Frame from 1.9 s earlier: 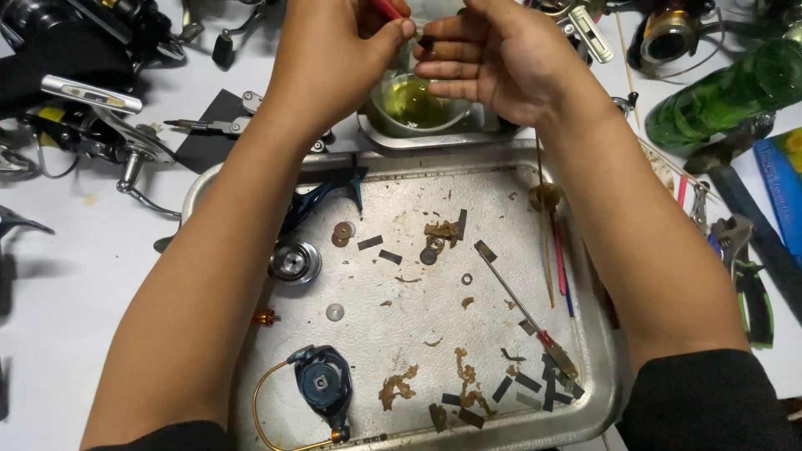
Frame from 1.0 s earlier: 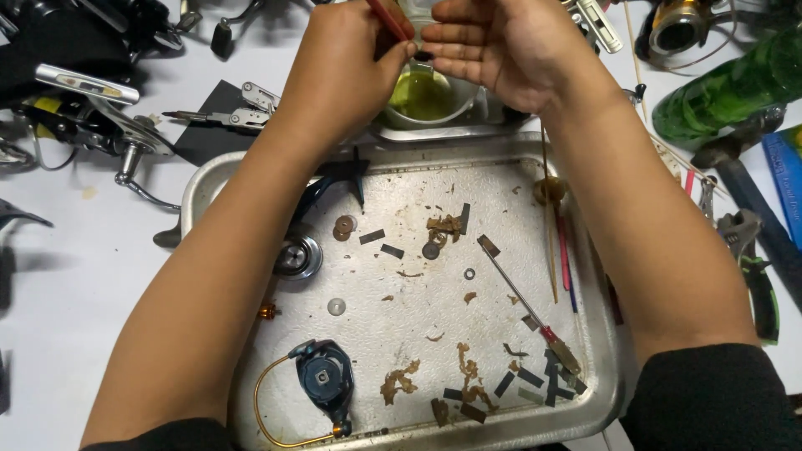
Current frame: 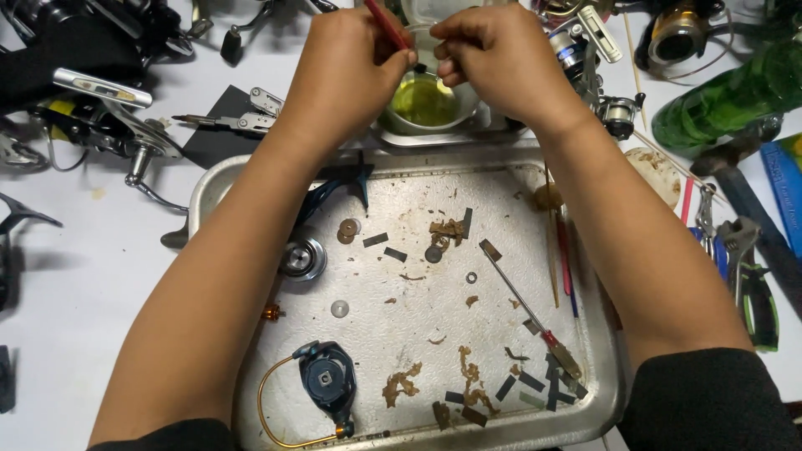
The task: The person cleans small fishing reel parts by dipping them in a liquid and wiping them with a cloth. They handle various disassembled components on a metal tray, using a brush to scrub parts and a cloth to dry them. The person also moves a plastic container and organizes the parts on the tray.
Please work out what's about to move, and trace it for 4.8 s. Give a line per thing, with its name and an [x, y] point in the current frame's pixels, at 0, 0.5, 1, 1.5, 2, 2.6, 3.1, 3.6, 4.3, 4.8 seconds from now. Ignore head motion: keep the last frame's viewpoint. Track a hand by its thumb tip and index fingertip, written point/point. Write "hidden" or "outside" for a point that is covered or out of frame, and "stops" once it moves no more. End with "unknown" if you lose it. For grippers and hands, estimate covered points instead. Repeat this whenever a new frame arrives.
red-handled brush: [393, 33] [425, 39] [458, 23] [447, 26] [459, 39] [447, 19] [433, 57] stops
left hand: [412, 56]/[409, 54] [423, 84]/[401, 56] [416, 50]/[426, 50] [409, 49]/[415, 43] [422, 59]/[421, 45] [451, 34]/[427, 34] [430, 48]/[402, 28] [405, 41]/[428, 43] [431, 54]/[415, 58] [439, 51]/[430, 56]
right hand: [448, 42]/[427, 37] [437, 58]/[448, 70] [456, 49]/[452, 64] [469, 55]/[460, 59] [488, 50]/[473, 51] [506, 46]/[487, 54] [476, 52]/[465, 65] [452, 48]/[440, 44] [455, 45]/[442, 47] [769, 139]/[746, 124]

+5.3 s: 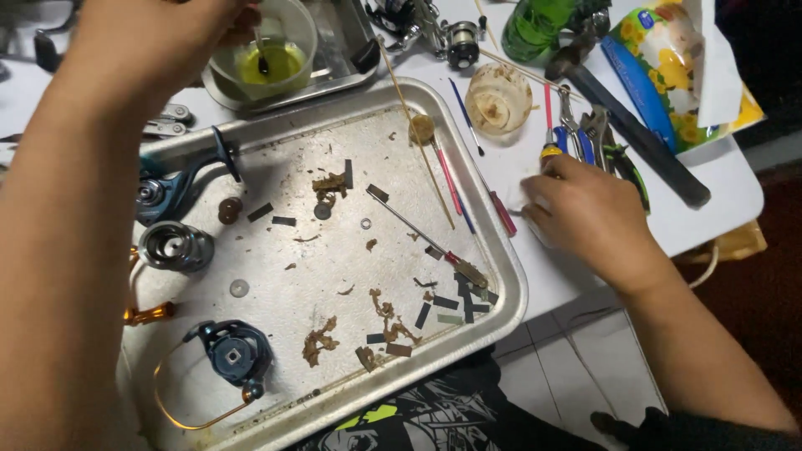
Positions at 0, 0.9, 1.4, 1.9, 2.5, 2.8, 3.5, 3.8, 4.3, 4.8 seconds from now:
crumpled white tissue: [535, 215] [93, 24] outside outside [168, 3] outside [163, 7] outside [197, 90] outside
left hand: outside outside [152, 17]/outside outside [188, 12]/outside outside [204, 36]/[183, 38] [198, 65]/[182, 7] [249, 132]/[283, 57] [291, 176]/[286, 83]
right hand: [530, 204]/[537, 192] [138, 45]/[101, 3] outside [240, 4]/outside [218, 27]/outside outside [207, 59]/[204, 23] [235, 29]/outside [248, 73]/[216, 51] [265, 20]/[260, 7]

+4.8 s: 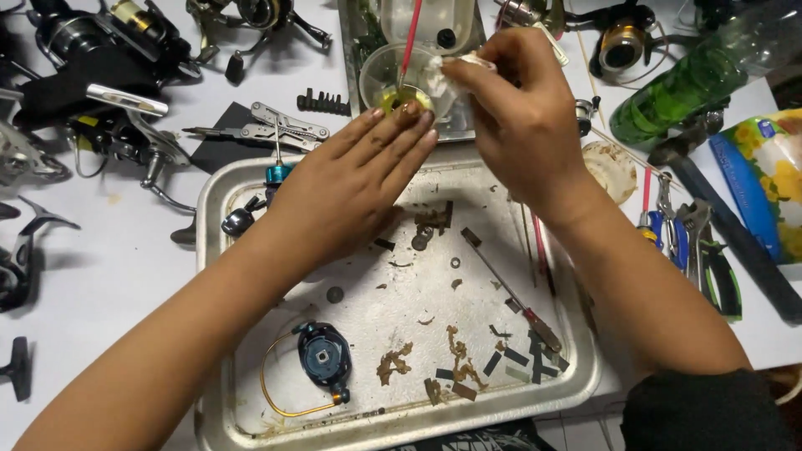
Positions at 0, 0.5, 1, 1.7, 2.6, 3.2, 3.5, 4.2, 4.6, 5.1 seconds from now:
crumpled white tissue: [449, 75] [402, 132] [419, 105] [376, 71] [366, 68] [387, 73] [363, 93] [382, 77] [387, 83] [390, 87]
left hand: [413, 209]/[434, 133] [400, 215]/[433, 147] [399, 228]/[436, 158] [226, 59]/[353, 3] [375, 66]/outside [397, 84]/[381, 57] [400, 91]/[377, 108] [362, 80]/[386, 35] [355, 88]/[393, 46] [396, 88]/[405, 71]
right hand: [442, 86]/[444, 76] [412, 121]/[413, 111] [445, 116]/[424, 108] [382, 98]/[379, 85] [395, 84]/[384, 46] [412, 84]/[413, 30] [400, 110]/[395, 66] [499, 52]/[415, 4] [516, 66]/[405, 21] [412, 104]/[406, 59]

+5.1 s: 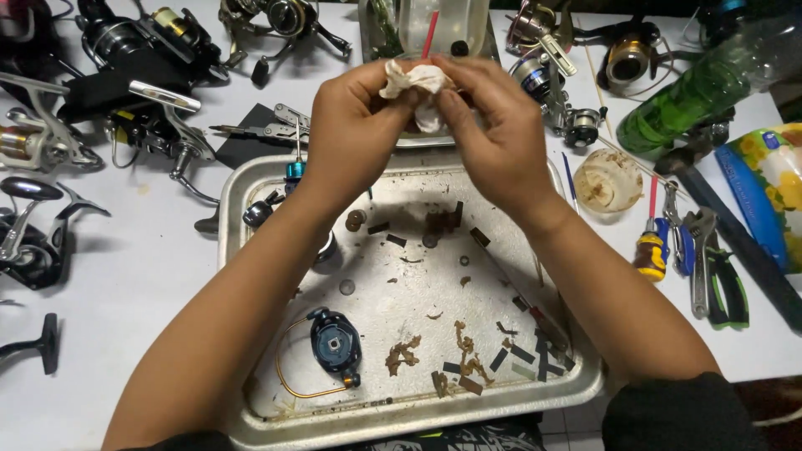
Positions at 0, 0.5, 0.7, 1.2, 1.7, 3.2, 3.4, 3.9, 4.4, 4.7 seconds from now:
crumpled white tissue: [417, 88] [425, 120] [431, 90] [429, 92] [462, 103] [446, 58] [411, 110] [438, 91] [407, 169] [415, 160]
left hand: [422, 89]/[432, 73] [439, 127]/[432, 112] [447, 103]/[436, 84] [446, 106]/[437, 89] [460, 115]/[452, 112] [438, 147]/[433, 66] [420, 159]/[450, 79] [451, 216]/[451, 93] [449, 227]/[440, 49] [457, 232]/[440, 48]
right hand: [437, 104]/[434, 62] [430, 106]/[441, 100] [445, 98]/[448, 90] [437, 123]/[455, 50] [466, 128]/[472, 126] [454, 70]/[448, 51] [416, 145]/[412, 121] [442, 131]/[435, 108] [414, 209]/[395, 195] [412, 208]/[410, 186]

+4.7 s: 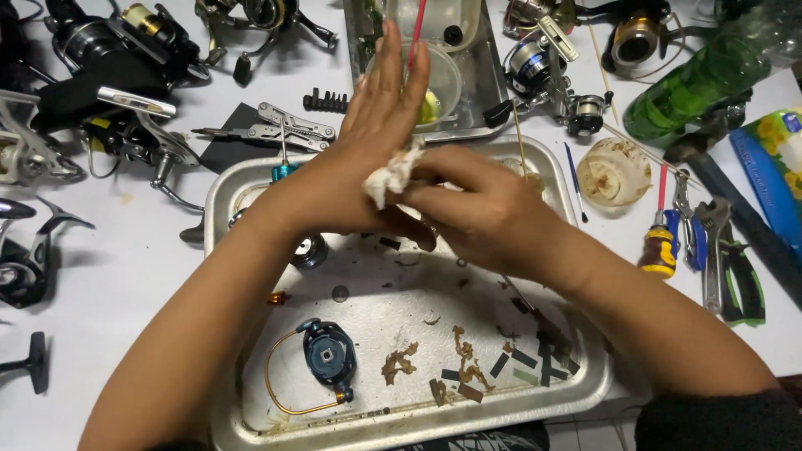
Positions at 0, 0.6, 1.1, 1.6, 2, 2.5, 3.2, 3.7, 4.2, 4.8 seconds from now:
crumpled white tissue: [393, 175] [429, 103] [438, 181] [498, 184] [448, 217] [644, 226] [635, 231] [629, 234] stops
left hand: [451, 240]/[423, 44] [257, 115]/[342, 31] [258, 172]/[334, 53] [380, 180]/[362, 191] [451, 227]/[453, 197] [300, 195]/[334, 186] [266, 194]/[269, 160] [264, 207]/[269, 184] [271, 204]/[279, 188] [288, 227]/[294, 207]
right hand: [399, 220]/[395, 197] [442, 136]/[430, 117] [455, 207]/[442, 201] [504, 171]/[500, 162] [457, 221]/[454, 202] [712, 237]/[674, 219] [552, 218]/[527, 176] [439, 187]/[425, 168] [423, 192]/[425, 184] [424, 184]/[427, 179]

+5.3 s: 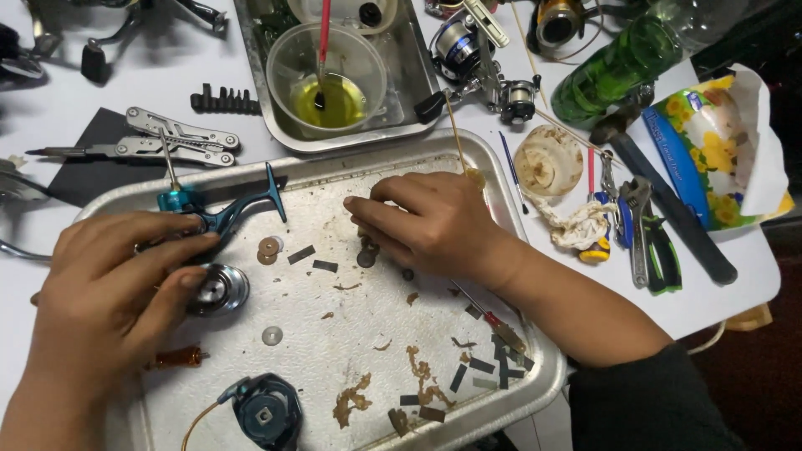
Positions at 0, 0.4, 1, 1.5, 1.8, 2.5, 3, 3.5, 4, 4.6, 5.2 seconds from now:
grease-stained plastic cup: [549, 162] [549, 162] [549, 159] [549, 159] [546, 156] [560, 152] [576, 146] [476, 54] [444, 31] [548, 147] [512, 170]
left hand: [196, 267]/[209, 242] [181, 263]/[196, 232] [193, 269]/[196, 236] [193, 263]/[197, 232] [178, 245]/[181, 216] [280, 157]/[306, 117] [273, 140]/[289, 127] [274, 148]/[298, 114] [171, 254]/[192, 204] [181, 266]/[189, 223] [134, 269]/[168, 224]
right hand: [355, 214]/[357, 204] [549, 148]/[548, 138] [562, 182]/[559, 173] [559, 193]/[560, 184] [561, 193]/[560, 186] [574, 194]/[574, 189] [582, 190]/[587, 183] [500, 112]/[506, 99] [472, 88]/[475, 76] [562, 183]/[560, 178] [374, 39]/[346, 38]

